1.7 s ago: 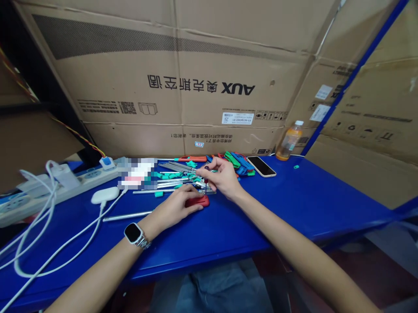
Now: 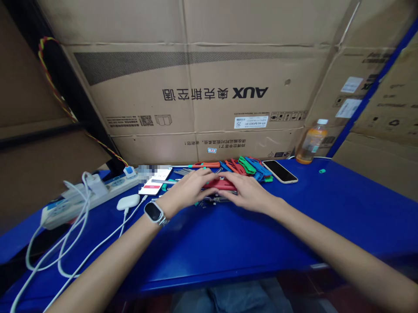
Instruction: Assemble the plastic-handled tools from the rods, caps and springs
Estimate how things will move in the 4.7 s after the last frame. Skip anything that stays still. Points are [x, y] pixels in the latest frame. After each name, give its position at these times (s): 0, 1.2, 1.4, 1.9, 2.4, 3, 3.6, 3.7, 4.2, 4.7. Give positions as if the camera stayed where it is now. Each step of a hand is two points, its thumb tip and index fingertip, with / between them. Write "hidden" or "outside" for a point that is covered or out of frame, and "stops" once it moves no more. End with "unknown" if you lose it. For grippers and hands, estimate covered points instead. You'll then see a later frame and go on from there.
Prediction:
red plastic-handled tool with metal rod: [215, 184] [209, 161] [201, 163] stops
green plastic handle half: [246, 164] [244, 161] [244, 161] [249, 161] [245, 161] [214, 185] [204, 206] [202, 203] [196, 187] [206, 194]
green plastic handle half: hidden hidden hidden [246, 166] [242, 166] [211, 188] [206, 216] [205, 217] stops
left hand: [218, 189]/[221, 179] [204, 164]/[206, 164] [219, 171]/[222, 171] [227, 168]/[232, 168] [232, 164]/[234, 159] [214, 191]/[214, 185] [203, 215]/[205, 205] [199, 205]/[203, 200] [181, 191]/[185, 192] [192, 192]/[195, 200]
right hand: [220, 192]/[216, 177] [225, 158]/[223, 159] [239, 166]/[238, 168] [245, 168]/[249, 162] [251, 167]/[249, 165] [223, 190]/[218, 185] [216, 201]/[212, 202] [215, 196]/[212, 198] [209, 224]/[207, 213] [214, 202]/[210, 184]

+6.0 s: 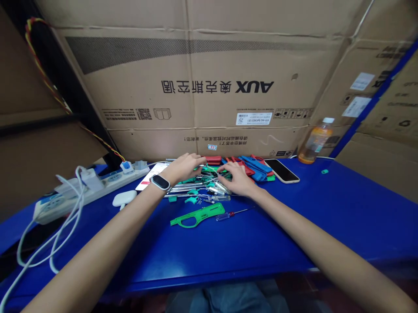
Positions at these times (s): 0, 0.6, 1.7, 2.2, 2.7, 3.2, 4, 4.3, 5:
clear cartridge with thin white tube: hidden [216, 178] [211, 174] [211, 171] [211, 173] [213, 173] [210, 176] [209, 178] [206, 175]
left hand: [200, 167]/[204, 166] [196, 172]/[201, 169] [197, 165]/[198, 166] [193, 164]/[194, 164] [198, 166]/[199, 166] [199, 169]/[200, 168] [204, 174]/[205, 175] [200, 170]/[201, 173] [203, 169]/[203, 169]
right hand: [219, 177]/[218, 174] [213, 182]/[212, 169] [211, 179]/[211, 168] [213, 171]/[211, 173] [211, 174]/[212, 170] [216, 162]/[216, 162] [211, 177]/[213, 167] [212, 177]/[212, 169] [219, 164]/[217, 163]

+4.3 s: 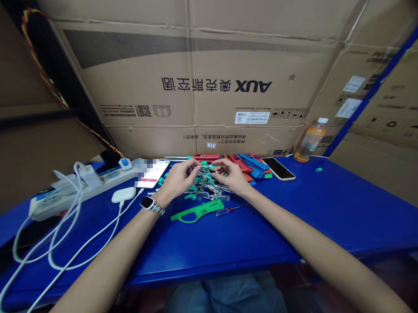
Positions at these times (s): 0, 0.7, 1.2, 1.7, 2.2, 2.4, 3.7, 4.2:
clear cartridge with thin white tube: [208, 175] [205, 172] [201, 181] [207, 191] [207, 202] [209, 203] [211, 203] [207, 206]
left hand: [200, 167]/[200, 169] [203, 166]/[203, 166] [203, 161]/[203, 164] [190, 182]/[185, 186] [192, 207]/[189, 206] [193, 202]/[189, 211] [202, 210]/[203, 211] [197, 211]/[200, 211]
right hand: [212, 174]/[211, 166] [219, 160]/[217, 159] [206, 186]/[208, 174] [209, 192]/[206, 193] [208, 205]/[205, 202] [213, 206]/[210, 202] [215, 207]/[213, 204] [212, 207]/[209, 207]

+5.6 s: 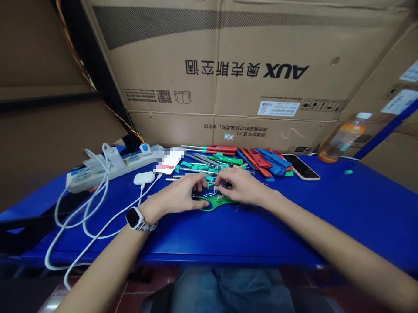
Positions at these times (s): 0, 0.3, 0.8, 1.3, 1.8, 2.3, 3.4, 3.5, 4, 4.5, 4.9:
left hand: [208, 204]/[206, 191] [201, 201]/[206, 196] [206, 189]/[207, 191] [206, 189]/[205, 192] [215, 198]/[215, 200] [213, 201]/[218, 203] [213, 193]/[218, 196] [213, 194]/[219, 196] [214, 193]/[218, 196] [212, 192]/[217, 196] [213, 196]/[221, 199]
right hand: [218, 188]/[218, 188] [217, 188]/[218, 189] [219, 188]/[214, 186] [217, 193]/[215, 193] [219, 196]/[211, 184] [222, 196]/[219, 196] [223, 190]/[217, 186] stops

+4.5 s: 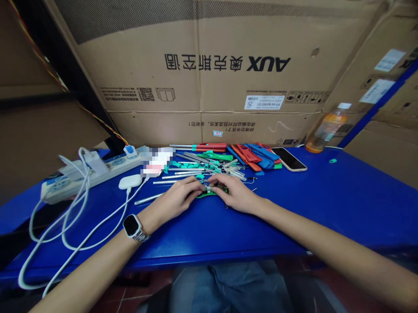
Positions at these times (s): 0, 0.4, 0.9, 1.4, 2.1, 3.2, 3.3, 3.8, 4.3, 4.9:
clear cartridge with thin white tube: [210, 188] [209, 188] [212, 187] [213, 189] [218, 191] [219, 192] [219, 192] [219, 191] [218, 192] hidden
left hand: [202, 191]/[207, 194] [203, 195]/[211, 197] [208, 203]/[214, 200] [209, 195]/[213, 192] [212, 197]/[216, 193] [212, 204]/[214, 194] [213, 203]/[214, 192] [213, 198]/[211, 193] [211, 198]/[207, 193] [208, 195]/[207, 193]
right hand: [213, 189]/[206, 184] [213, 189]/[207, 185] [218, 186]/[211, 185] [218, 189]/[211, 190] [223, 190]/[219, 192] [226, 191]/[221, 193] [225, 191]/[221, 194] [224, 191]/[222, 194] [225, 192]/[224, 195] [213, 191]/[213, 191]

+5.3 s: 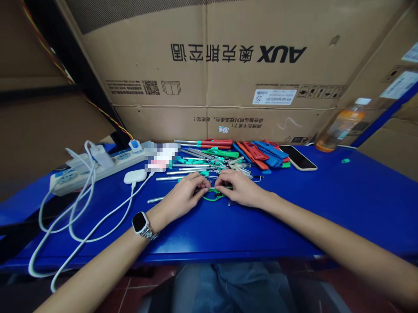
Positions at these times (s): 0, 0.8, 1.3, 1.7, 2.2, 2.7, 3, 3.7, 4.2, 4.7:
left hand: [207, 188]/[210, 190] [205, 189]/[207, 192] [203, 187]/[205, 190] [202, 191]/[205, 195] [201, 192]/[205, 194] [200, 193]/[208, 192] [202, 192]/[207, 195] [199, 192]/[206, 196] [207, 191]/[206, 194] [204, 190]/[206, 194]

